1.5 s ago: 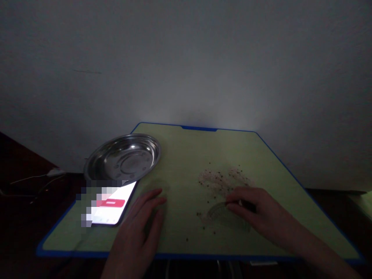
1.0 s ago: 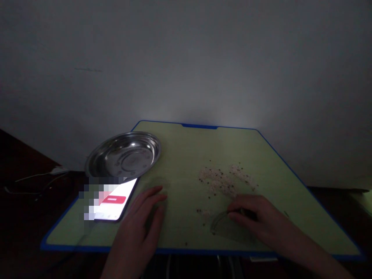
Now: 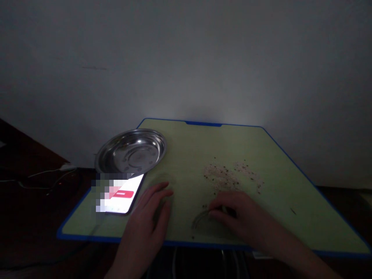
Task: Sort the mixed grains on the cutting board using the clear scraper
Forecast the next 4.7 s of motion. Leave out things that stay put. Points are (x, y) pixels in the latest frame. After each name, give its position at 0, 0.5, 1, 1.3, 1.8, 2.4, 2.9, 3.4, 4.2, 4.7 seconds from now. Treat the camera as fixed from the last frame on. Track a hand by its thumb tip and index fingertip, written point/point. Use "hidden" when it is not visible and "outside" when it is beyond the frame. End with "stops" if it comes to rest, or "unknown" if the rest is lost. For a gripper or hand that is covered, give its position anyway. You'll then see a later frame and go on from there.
clear plastic scraper: (212, 225) (215, 230) (232, 212) (228, 215) (226, 220) (224, 229) (221, 224) (230, 206) (226, 217) (221, 210)
right hand: (213, 213)/(209, 219) (213, 216)/(211, 223) (231, 201)/(229, 211) (226, 202)/(225, 211) (224, 210)/(223, 219) (222, 217)/(220, 224) (224, 210)/(221, 217) (233, 198)/(227, 199) (228, 209)/(220, 212) (225, 200)/(218, 204)

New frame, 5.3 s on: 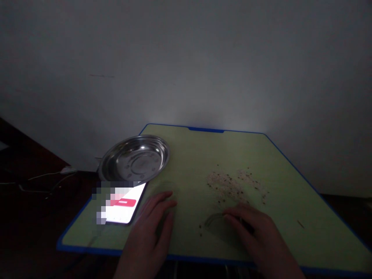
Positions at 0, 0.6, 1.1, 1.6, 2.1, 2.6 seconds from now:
clear plastic scraper: (224, 227) (220, 232) (221, 245) (221, 221) (219, 245) (230, 243)
right hand: (228, 216)/(220, 223) (221, 218)/(213, 226) (221, 230)/(216, 244) (224, 210)/(216, 215) (217, 230)/(213, 243) (234, 228)/(228, 237)

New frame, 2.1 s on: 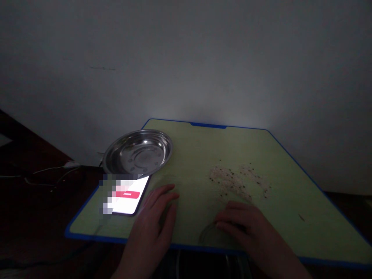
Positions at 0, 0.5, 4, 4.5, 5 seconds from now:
clear plastic scraper: (220, 235) (231, 233) (262, 156) (256, 148) (268, 165)
right hand: (218, 221)/(214, 233) (235, 219)/(229, 228) (261, 154)/(261, 152) (253, 153)/(252, 147) unknown

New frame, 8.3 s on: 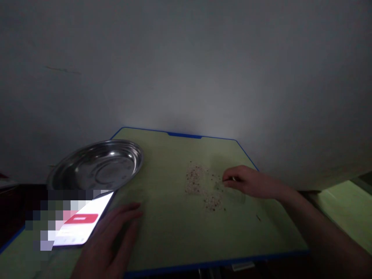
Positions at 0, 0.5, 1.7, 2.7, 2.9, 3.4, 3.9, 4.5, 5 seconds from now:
clear plastic scraper: (231, 191) (237, 222) (209, 256) (224, 227) (228, 226) (227, 232) (231, 251) (225, 245) (228, 254)
right hand: (223, 183)/(226, 190) (228, 208)/(237, 219) (202, 247)/(204, 254) (216, 212)/(221, 223) (218, 215)/(226, 227) (218, 217)/(225, 229) (218, 231)/(228, 244) (215, 228)/(223, 242) (213, 236)/(223, 249)

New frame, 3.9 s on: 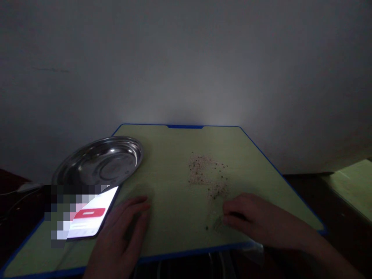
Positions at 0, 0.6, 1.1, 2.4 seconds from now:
clear plastic scraper: (237, 235) (231, 229) (234, 238) (224, 238)
right hand: (223, 217)/(234, 228) (220, 214)/(229, 226) (219, 221)/(229, 233) (211, 223)/(219, 234)

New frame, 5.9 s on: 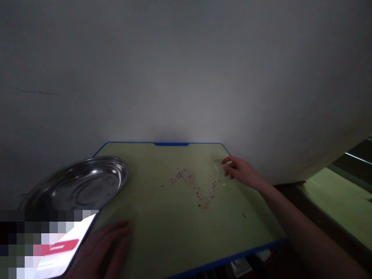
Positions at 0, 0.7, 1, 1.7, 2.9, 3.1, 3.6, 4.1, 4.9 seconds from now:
clear plastic scraper: (223, 172) (225, 200) (207, 209) (200, 236) (189, 260) (205, 223) (198, 214) (197, 215) (210, 235)
pile of mixed grains: (196, 186) (196, 188) (190, 192) (183, 198) (180, 194) (180, 194) (183, 192) (184, 197) (183, 205)
right hand: (221, 167)/(220, 165) (221, 193)/(215, 190) (204, 203)/(201, 197) (198, 226)/(190, 221) (185, 249)/(176, 255) (203, 217)/(194, 218) (196, 205)/(191, 205) (195, 207)/(192, 209) (205, 223)/(203, 229)

